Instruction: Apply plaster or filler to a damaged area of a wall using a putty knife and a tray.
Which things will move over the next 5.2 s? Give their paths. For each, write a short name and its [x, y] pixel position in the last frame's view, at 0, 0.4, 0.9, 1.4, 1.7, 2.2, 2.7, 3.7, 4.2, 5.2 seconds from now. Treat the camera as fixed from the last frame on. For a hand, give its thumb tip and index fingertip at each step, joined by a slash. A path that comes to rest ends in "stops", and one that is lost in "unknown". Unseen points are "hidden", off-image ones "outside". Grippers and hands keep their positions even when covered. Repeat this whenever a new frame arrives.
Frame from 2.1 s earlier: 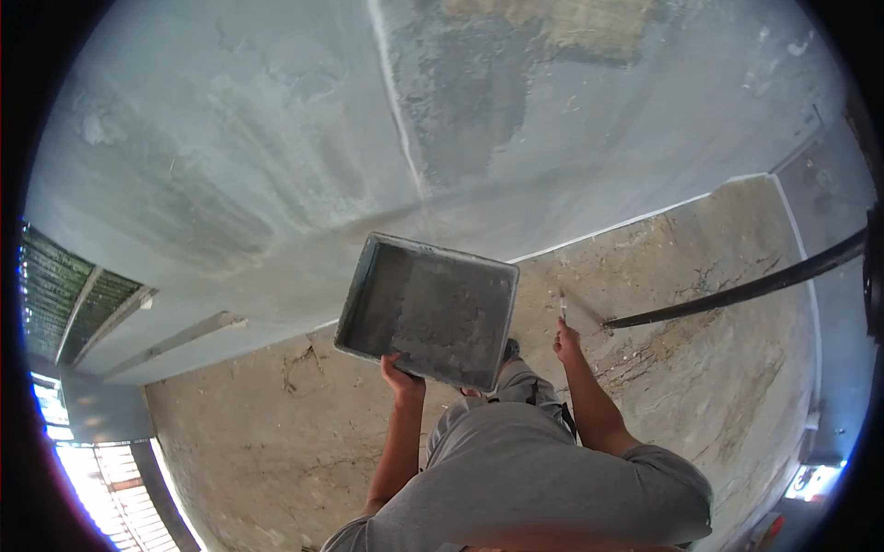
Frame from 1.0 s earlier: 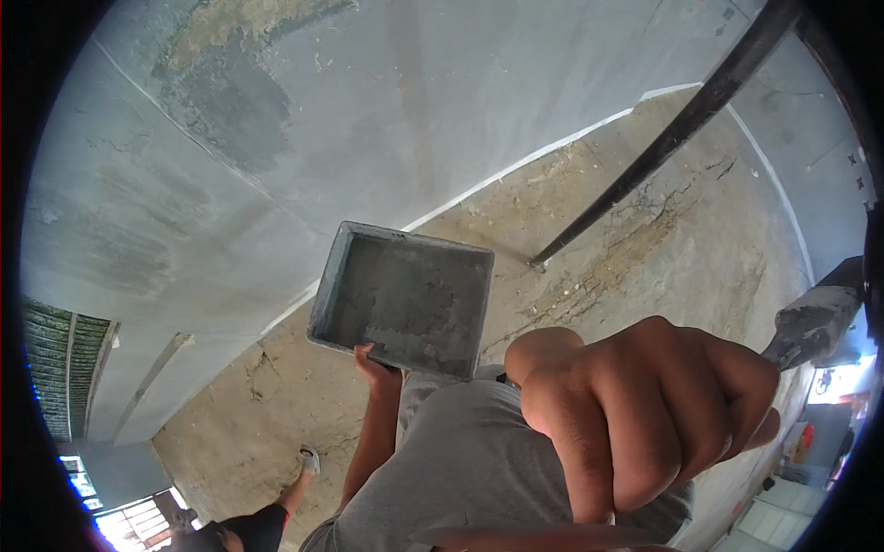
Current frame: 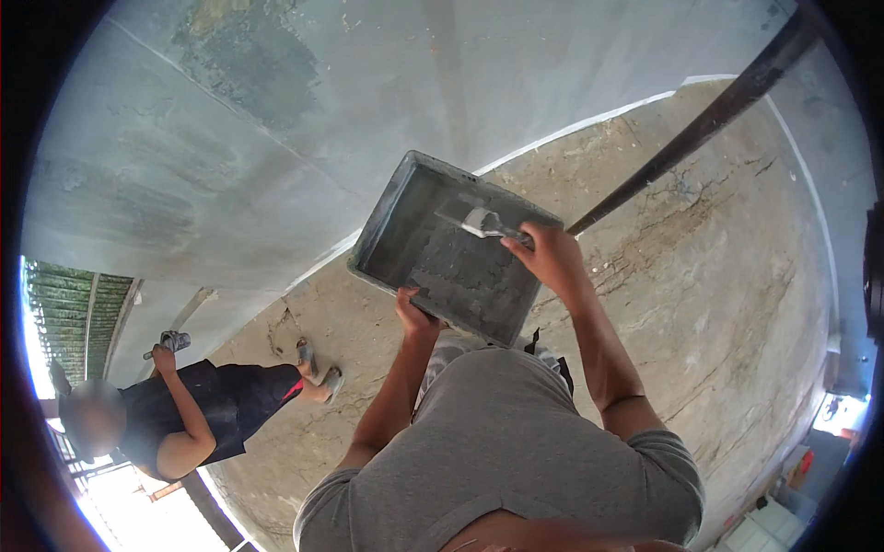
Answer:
gray rectangular paint tray: [453, 248] [464, 246] [466, 249] [451, 243] [439, 232] [392, 210] stops
paintbrush with dark handle: [489, 226] [498, 243] [480, 251] [456, 227] [442, 226] [453, 233] [438, 232] stops
left hand: [412, 288]/[418, 275] [419, 283]/[428, 270] [425, 286]/[435, 275] [417, 278]/[427, 270] [404, 268]/[409, 264] [359, 245]/[369, 235] [352, 247]/[363, 238] [350, 238]/[362, 228] [349, 237]/[358, 228] [356, 241]/[368, 235]
right hand: [509, 242]/[527, 235] [513, 256]/[527, 246] [501, 251]/[509, 274] [481, 237]/[490, 226] [461, 239]/[470, 222] [485, 240]/[499, 238] [526, 315]/[532, 329] [515, 300]/[511, 309] [513, 301]/[511, 311] [515, 210]/[518, 219]

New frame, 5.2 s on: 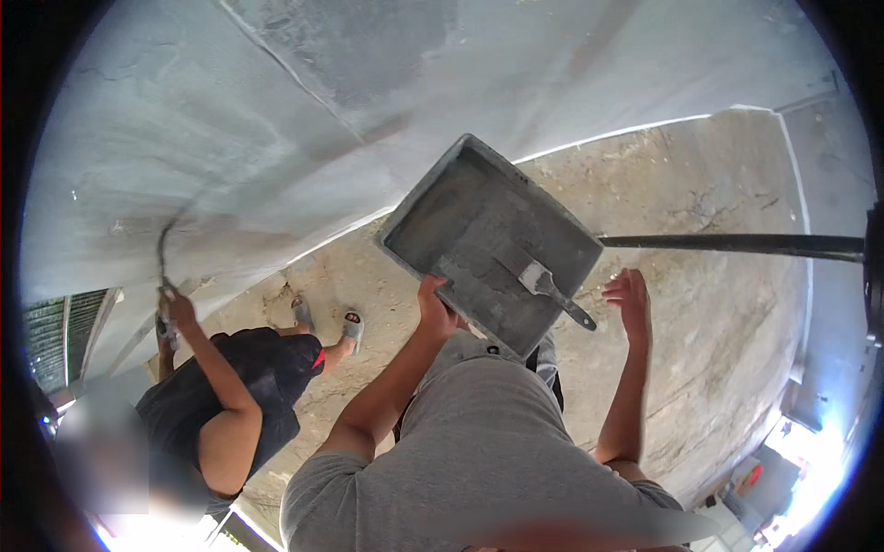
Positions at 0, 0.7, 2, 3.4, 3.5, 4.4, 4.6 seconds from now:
paintbrush with dark handle: [544, 283] [549, 282] [552, 280] [530, 268] [529, 265] [545, 270] [543, 276]
left hand: [441, 277]/[452, 267] [449, 273]/[458, 266] [454, 272]/[464, 264] [463, 296]/[454, 272] [463, 297]/[453, 274] [452, 283]/[454, 282] [449, 285]/[457, 273]
right hand: [621, 276]/[616, 279] [564, 307]/[590, 305] [565, 307]/[584, 313] outside outside/[234, 538] [383, 491]/[362, 488] [380, 482]/[361, 475]

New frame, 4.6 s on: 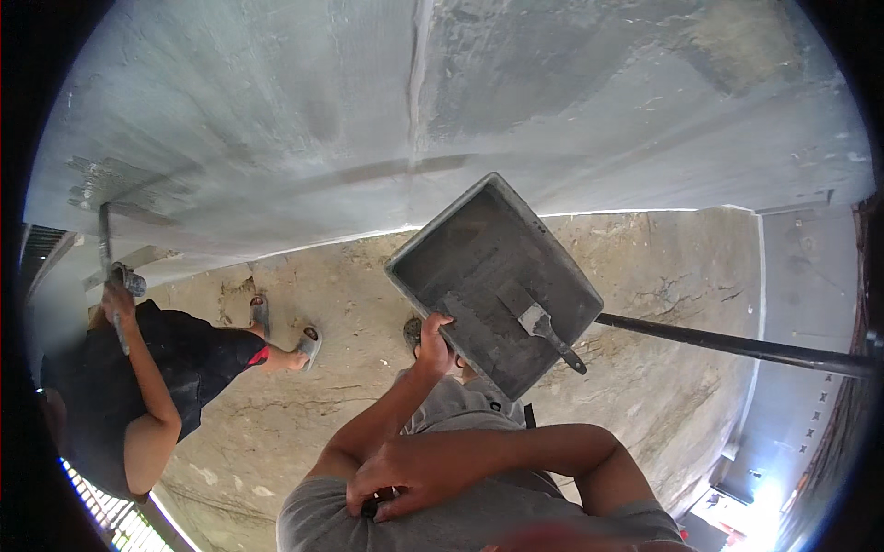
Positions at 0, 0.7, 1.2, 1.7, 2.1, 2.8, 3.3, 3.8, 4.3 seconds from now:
paintbrush with dark handle: [540, 324] [540, 328] [540, 329] [537, 328] [536, 326] [530, 323] [527, 322] [515, 316] [527, 320]
left hand: [446, 316]/[453, 306] [445, 318]/[452, 308] [447, 314]/[454, 304] [444, 311]/[453, 300] [443, 305]/[453, 293] [437, 298]/[444, 290] [437, 299]/[438, 289] [424, 296]/[423, 292] [432, 299]/[440, 292]
right hand: [387, 519]/[362, 509] [374, 498]/[356, 483] [364, 478]/[345, 466] [322, 501]/[287, 471] outside unknown

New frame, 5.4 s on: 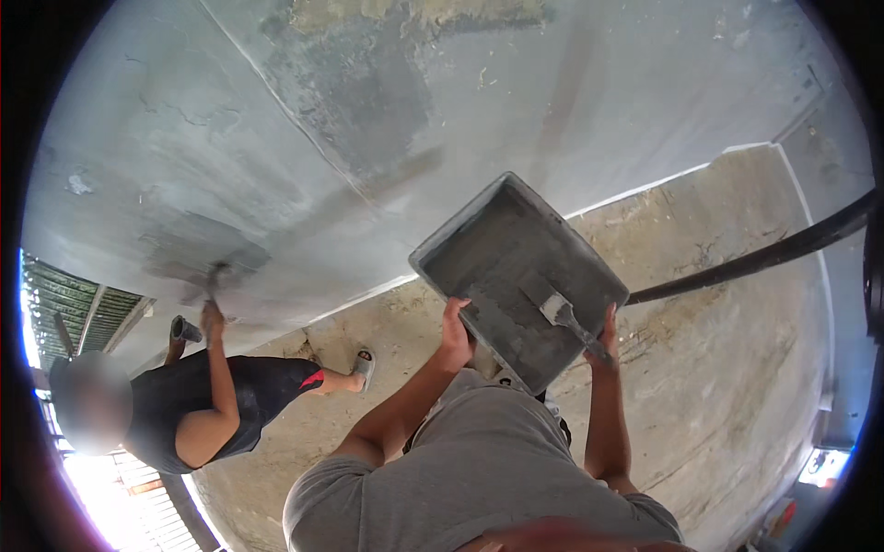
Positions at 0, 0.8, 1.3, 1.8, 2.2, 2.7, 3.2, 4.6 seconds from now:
gray rectangular paint tray: [519, 280] [526, 271] [526, 276] [528, 276] [516, 273] [513, 283] [502, 284] [470, 275]
paintbrush with dark handle: [562, 313] [566, 311] [567, 312] [568, 313] [563, 312] [556, 317] [559, 308] [427, 59]
right hand: [616, 306]/[590, 292] [624, 314]/[600, 295] [626, 314]/[597, 293] [625, 317]/[599, 297] [626, 312]/[596, 291] [612, 318]/[599, 325] [583, 338]/[599, 329] [444, 105]/[448, 80]

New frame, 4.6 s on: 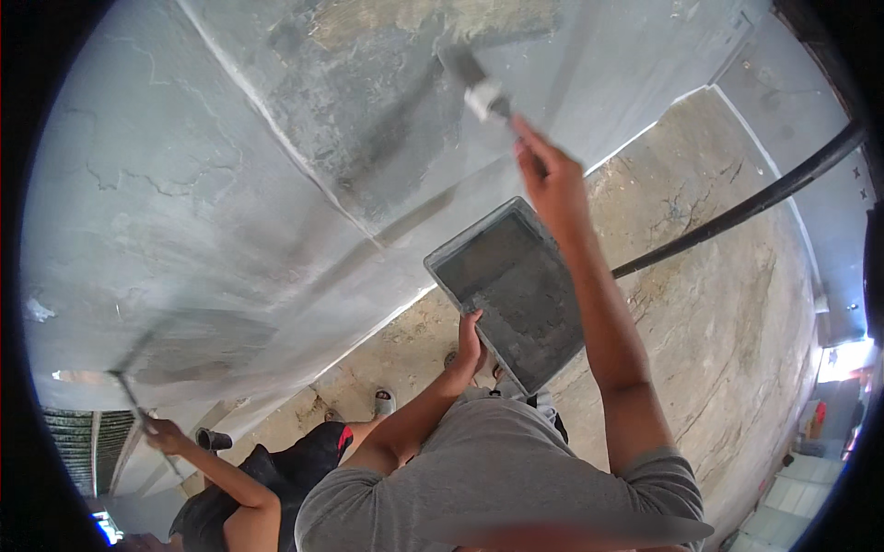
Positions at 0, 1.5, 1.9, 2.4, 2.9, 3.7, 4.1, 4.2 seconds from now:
gray rectangular paint tray: [518, 293] [523, 297] [527, 297] [553, 298] [593, 312] [577, 319] [575, 327] [580, 331]
paintbrush with dark handle: [492, 105] [513, 96] [475, 205] [606, 256] [627, 309] [608, 324] [607, 319] [600, 319]
left hand: [475, 313]/[480, 309] [487, 317]/[489, 308] [491, 317]/[490, 306] [522, 326]/[523, 315] [557, 349]/[562, 334] [542, 358]/[548, 344] [549, 371]/[550, 352] [554, 373]/[555, 353]
right hand: [519, 151]/[517, 125] [527, 152]/[529, 123] [497, 216]/[496, 203] [629, 292]/[626, 273] [645, 327]/[642, 310] [630, 333]/[623, 317] [628, 325]/[621, 319] [623, 328]/[616, 319]

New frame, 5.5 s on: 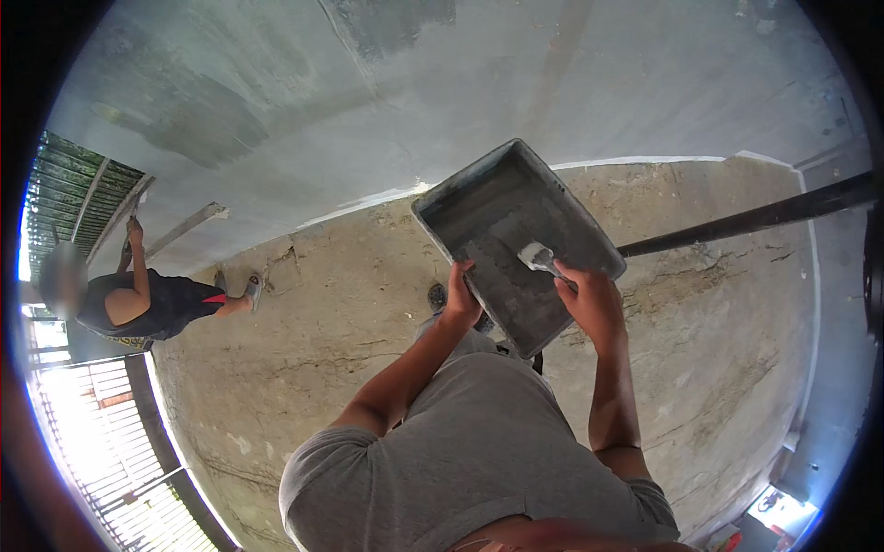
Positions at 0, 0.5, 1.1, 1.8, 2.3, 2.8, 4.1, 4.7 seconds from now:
gray rectangular paint tray: [518, 246] [523, 243] [511, 236] [421, 193] [374, 154] [348, 170] [352, 168] [356, 164]
paintbrush with dark handle: [541, 259] [553, 223] [626, 228] [569, 198] [538, 15] [499, 51] [498, 18] [492, 86]
left hand: [465, 260]/[481, 257] [471, 259]/[487, 255] [463, 256]/[475, 249] [375, 231]/[384, 211] [330, 192]/[340, 171] [310, 212]/[319, 190] [315, 208]/[323, 188] [317, 204]/[327, 183]
right hand: [561, 279]/[562, 262] [579, 238]/[575, 248] [640, 271]/[639, 261] [576, 225]/[584, 215] [550, 54]/[555, 31] [508, 81]/[507, 61] [512, 46]/[511, 28] [501, 102]/[499, 88]

